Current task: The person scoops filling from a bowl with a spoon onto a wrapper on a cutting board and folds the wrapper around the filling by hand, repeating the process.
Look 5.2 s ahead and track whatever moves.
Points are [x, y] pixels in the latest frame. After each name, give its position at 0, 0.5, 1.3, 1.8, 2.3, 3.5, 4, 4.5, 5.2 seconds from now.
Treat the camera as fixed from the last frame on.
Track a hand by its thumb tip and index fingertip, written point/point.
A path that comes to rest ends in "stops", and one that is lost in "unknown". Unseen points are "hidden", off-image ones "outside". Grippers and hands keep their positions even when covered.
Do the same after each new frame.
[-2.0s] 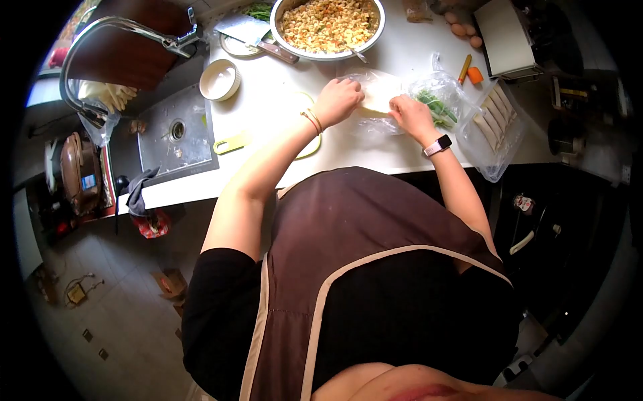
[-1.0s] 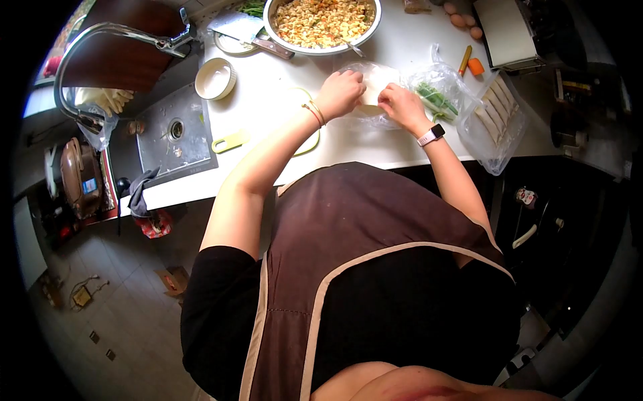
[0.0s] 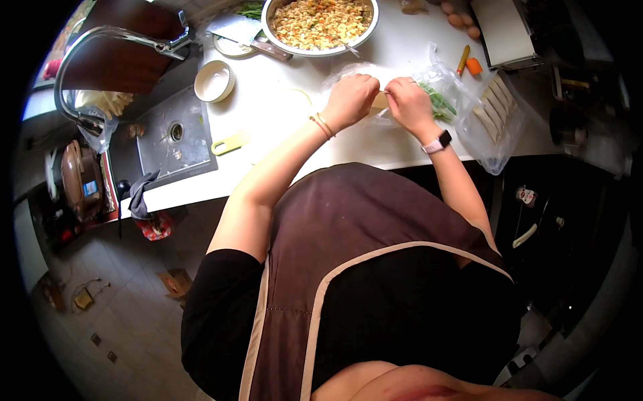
square dough wrapper: [380, 101] [328, 127] [279, 134] [272, 130] stops
left hand: [373, 92]/[372, 92] [284, 128]/[291, 126] [256, 155]/[254, 153] [223, 166]/[218, 161] [201, 166]/[197, 162] [192, 167]/[190, 162] [195, 167]/[192, 162] [194, 171]/[191, 166] [191, 174]/[188, 170]
right hand: [388, 95]/[389, 91] [342, 110]/[345, 109] [303, 132]/[300, 128] [205, 105]/[209, 87] [235, 119]/[236, 106] [204, 99]/[216, 84] [254, 149]/[243, 126] [271, 167]/[257, 154] [220, 115]/[216, 94]

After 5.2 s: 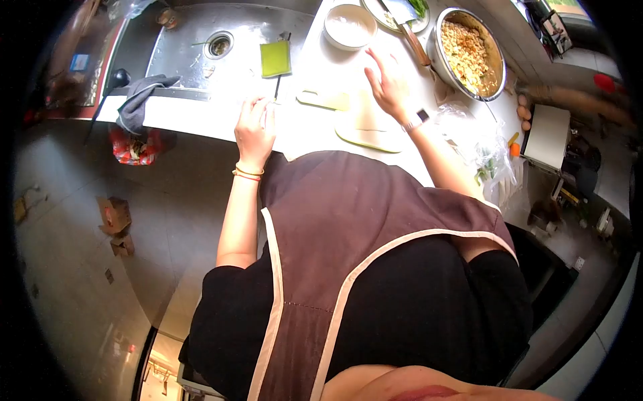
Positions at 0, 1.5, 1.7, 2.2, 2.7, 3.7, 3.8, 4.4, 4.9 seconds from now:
long metal spoon: [489, 107] [489, 107] [489, 107] [489, 107] [489, 107] [489, 107] [489, 107] [484, 102] [508, 59]
left hand: [270, 108]/[269, 100] [282, 110]/[282, 102] unknown
right hand: [362, 70]/[369, 47] [362, 150]/[356, 128] [361, 153]/[356, 132] [413, 149]/[423, 133] [364, 101]/[366, 78] [385, 162]/[387, 138] [391, 162]/[396, 140] [484, 112]/[493, 101] [521, 63]/[517, 61]

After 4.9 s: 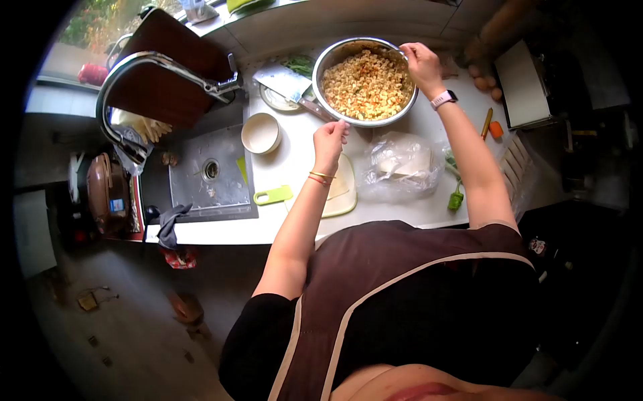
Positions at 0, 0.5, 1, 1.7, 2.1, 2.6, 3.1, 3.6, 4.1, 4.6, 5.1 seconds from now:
long metal spoon: [398, 53] [365, 87] [360, 105] [381, 84] [390, 87] [401, 90] [400, 90] [341, 164] [332, 169] [329, 174] [343, 171]
left hand: [343, 120]/[348, 127] [344, 119]/[347, 127] [343, 119]/[347, 127] [344, 120]/[347, 127] [333, 144]/[336, 148] [298, 182]/[300, 183] [296, 187]/[299, 187] [290, 198]/[289, 198] [308, 196]/[292, 188] stops
right hand: [403, 47]/[402, 47] [376, 88]/[376, 86] [360, 108]/[363, 106] [398, 71]/[393, 77] [419, 75]/[410, 81] [433, 83]/[422, 87] [436, 84]/[423, 90] [368, 148]/[359, 156] [357, 158]/[349, 163] [356, 165]/[348, 168] [374, 167]/[367, 168]

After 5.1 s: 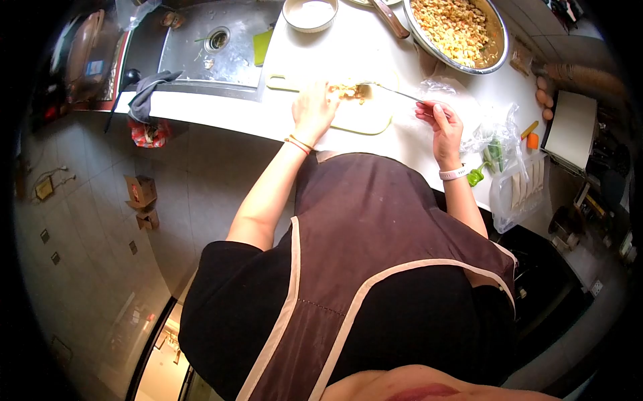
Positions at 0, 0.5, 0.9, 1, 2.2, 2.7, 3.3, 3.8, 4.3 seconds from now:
long metal spoon: [394, 91] [399, 87] [421, 78] [444, 70] [487, 69] [436, 72] [385, 95] [382, 105] [367, 103]
left hand: [336, 100]/[326, 87] [330, 98]/[325, 84] [330, 91]/[328, 83] stops
right hand: [436, 105]/[425, 101] [437, 102]/[424, 98] [470, 103]/[456, 96] [493, 102]/[479, 94] [514, 88]/[503, 81] [482, 93]/[466, 88] [408, 117]/[405, 108] [401, 136]/[398, 126] [389, 127]/[383, 118]

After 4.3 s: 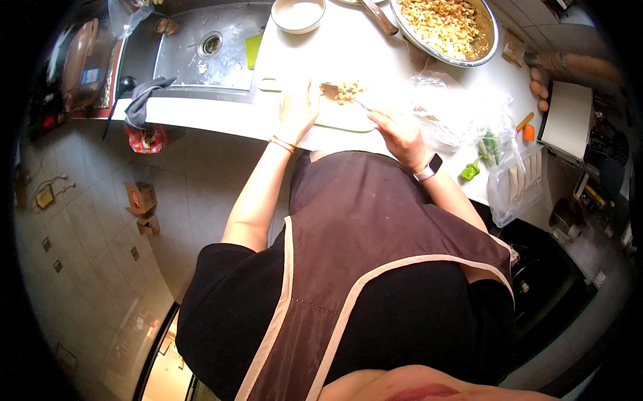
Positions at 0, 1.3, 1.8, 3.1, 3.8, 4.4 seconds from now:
long metal spoon: [355, 100] [361, 107] [381, 95] [374, 98] [378, 114] [423, 66]
right hand: [377, 123]/[371, 114] [388, 132]/[384, 121] [401, 122]/[400, 111] [393, 120]/[390, 111] [399, 136]/[396, 127] [451, 110]/[446, 97]

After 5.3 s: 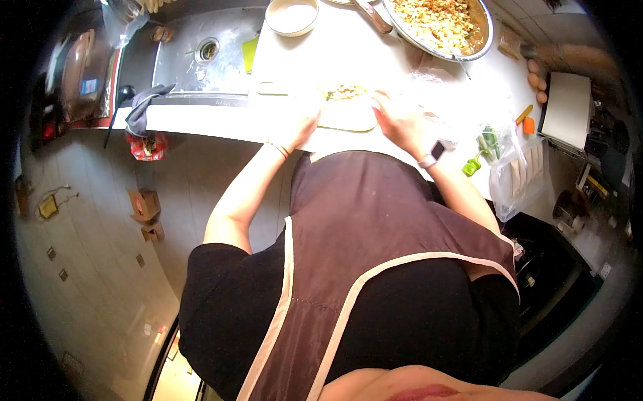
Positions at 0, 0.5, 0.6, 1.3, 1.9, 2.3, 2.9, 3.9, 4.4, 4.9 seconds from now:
square dough wrapper: [347, 94] [344, 92] [343, 91] [349, 83] [340, 81] [341, 79] [342, 73] [341, 72] [343, 72] [355, 71]
left hand: [317, 108]/[316, 102] [321, 105]/[313, 96] [317, 100]/[311, 93] [326, 97]/[328, 86] [331, 88]/[332, 77] [330, 85]/[333, 75] [330, 70]/[328, 66] [328, 90]/[306, 64] [334, 90]/[309, 62] [339, 80]/[330, 63]
right hand: [374, 108]/[373, 96] [369, 95]/[371, 92] [370, 93]/[371, 90] [367, 80]/[373, 81] [350, 91]/[349, 80] [349, 86]/[349, 79] [349, 69]/[357, 64] [358, 85]/[369, 57] [359, 85]/[370, 58] [383, 70]/[386, 54]

